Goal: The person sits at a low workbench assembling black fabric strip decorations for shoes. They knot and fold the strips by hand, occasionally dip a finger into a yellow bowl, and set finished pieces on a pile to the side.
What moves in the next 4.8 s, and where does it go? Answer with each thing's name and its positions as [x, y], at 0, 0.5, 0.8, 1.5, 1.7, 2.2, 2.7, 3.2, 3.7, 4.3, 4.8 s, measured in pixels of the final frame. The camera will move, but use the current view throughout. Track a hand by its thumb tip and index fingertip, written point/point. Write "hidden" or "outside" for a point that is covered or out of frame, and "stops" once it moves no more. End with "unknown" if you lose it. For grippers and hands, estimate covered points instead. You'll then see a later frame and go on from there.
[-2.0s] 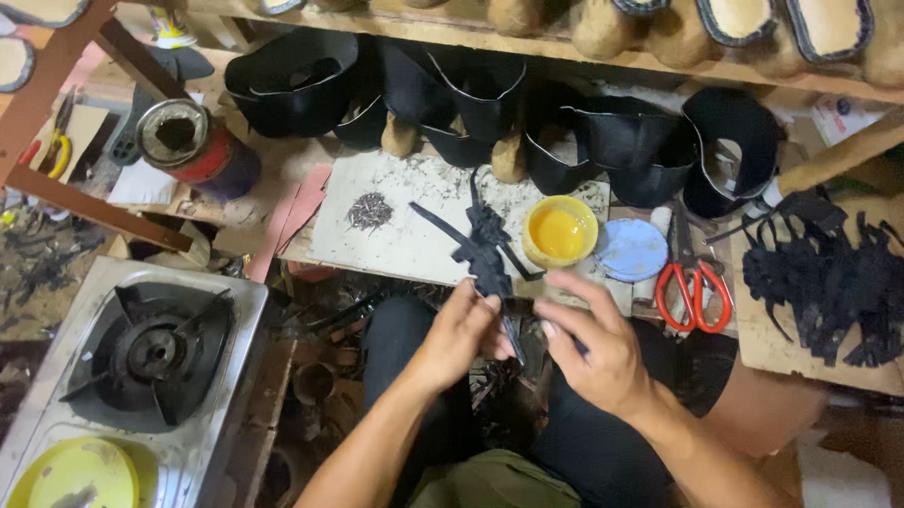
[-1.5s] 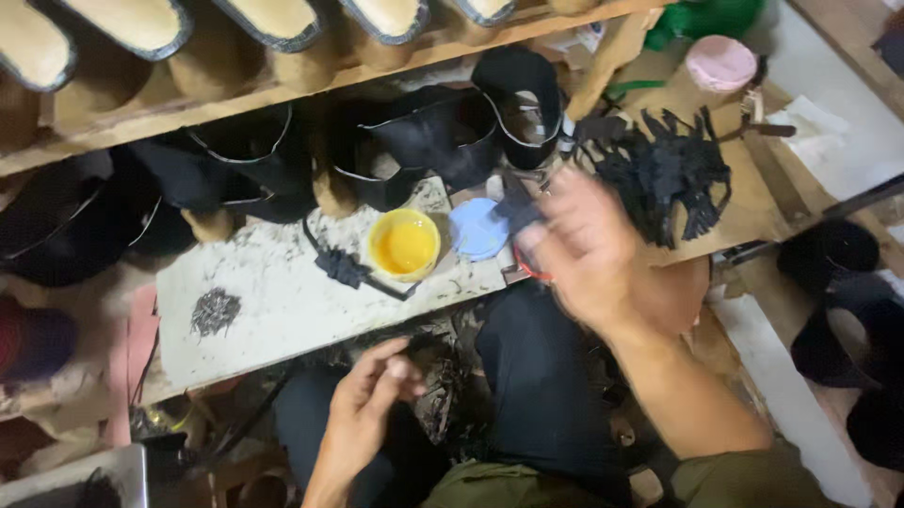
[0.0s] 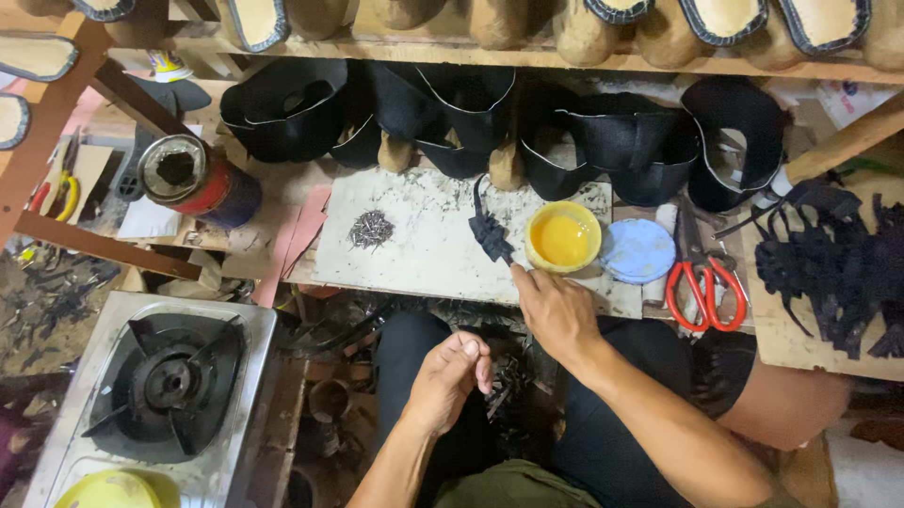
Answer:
black knotted fabric strip: [490, 236] [475, 301] [486, 332] [524, 356] [532, 359] [528, 371] [521, 378] [511, 373] [516, 383] [511, 407] [492, 399]
left hand: [472, 344]/[482, 356] [460, 312]/[477, 300] [472, 314]/[482, 303] [510, 394]/[507, 397] [514, 407]/[505, 414] [525, 392]/[519, 401] [515, 400]/[508, 415] [498, 379]/[501, 362] [498, 393]/[500, 361] [503, 358]/[509, 352] [490, 360]/[489, 353]
right hand: [525, 290]/[518, 266] [518, 364]/[500, 331] [515, 381]/[513, 334] [553, 325]/[569, 273] [553, 330]/[563, 279] [533, 354]/[535, 295] [529, 360]/[527, 310] [538, 371]/[538, 315] [548, 404]/[562, 362] [512, 376]/[503, 306] [548, 283]/[565, 253]

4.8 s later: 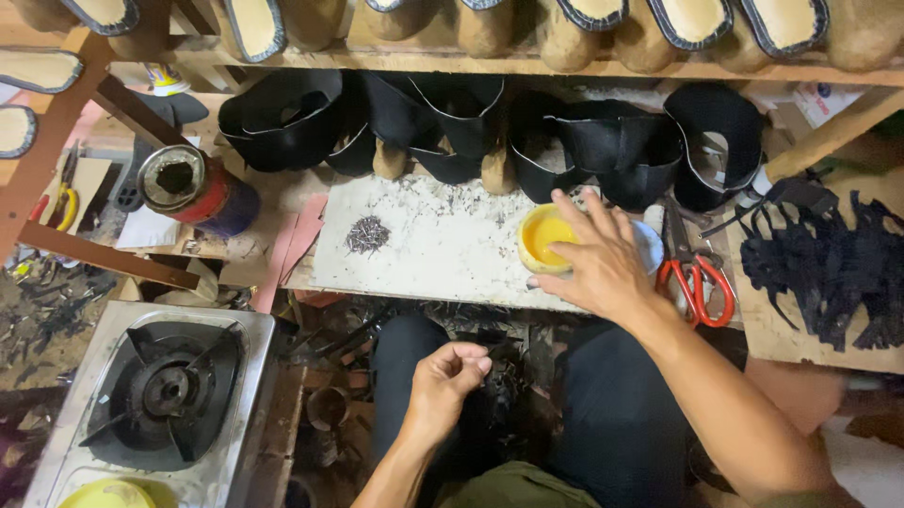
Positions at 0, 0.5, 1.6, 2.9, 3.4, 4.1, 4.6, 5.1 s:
black knotted fabric strip: [489, 399] [502, 398] [501, 366] [476, 299] [466, 297] [620, 289] hidden hidden
left hand: [486, 363]/[486, 356] [492, 359]/[496, 345] [489, 352]/[487, 320] [492, 330]/[493, 340] [482, 325]/[487, 328] [516, 375]/[523, 362] [502, 382]/[508, 378] [498, 363]/[494, 356]
right hand: [541, 284]/[557, 254] [524, 371]/[504, 343] [505, 391]/[510, 317] [535, 376]/[508, 353] [535, 384]/[510, 373] [629, 317]/[669, 270] outside [611, 376]/[608, 353]

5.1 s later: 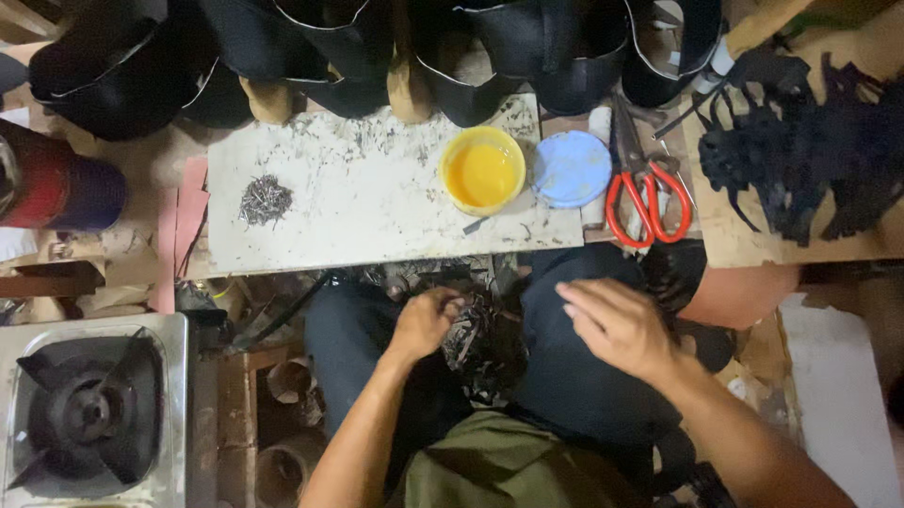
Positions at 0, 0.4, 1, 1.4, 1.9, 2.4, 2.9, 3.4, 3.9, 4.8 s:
black knotted fabric strip: hidden hidden hidden hidden hidden [495, 376] [510, 345] [471, 349] [451, 359] [466, 364]
left hand: [459, 305]/[455, 297] [483, 295]/[469, 292] [504, 270]/[490, 265] [492, 273]/[480, 268] [489, 281]/[501, 279] [465, 339]/[496, 323] [507, 316]/[514, 307] [463, 305]/[465, 298] [442, 312]/[444, 299] [451, 314]/[457, 286]
right hand: [569, 307]/[564, 284] [552, 326]/[549, 304] unknown

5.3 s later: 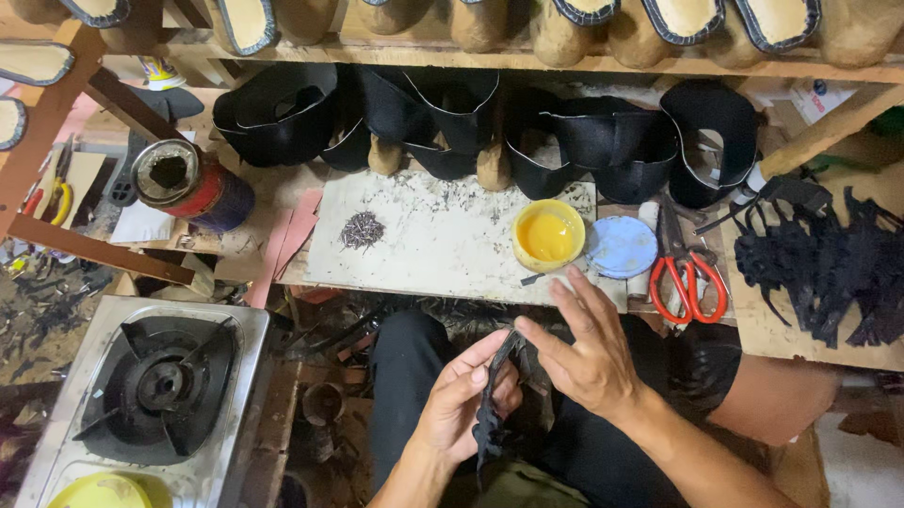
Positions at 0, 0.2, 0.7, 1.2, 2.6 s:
black knotted fabric strip: [489, 416] [489, 415] [496, 384] [505, 337] [475, 296]
left hand: [483, 372]/[515, 334] [483, 373]/[513, 338] [480, 344]/[481, 310] [507, 372]/[512, 370] [483, 322]/[491, 323]
right hand: [540, 342]/[517, 325] [537, 348]/[514, 329] [516, 366]/[521, 310] [514, 351]/[531, 275] [528, 380]/[508, 363]

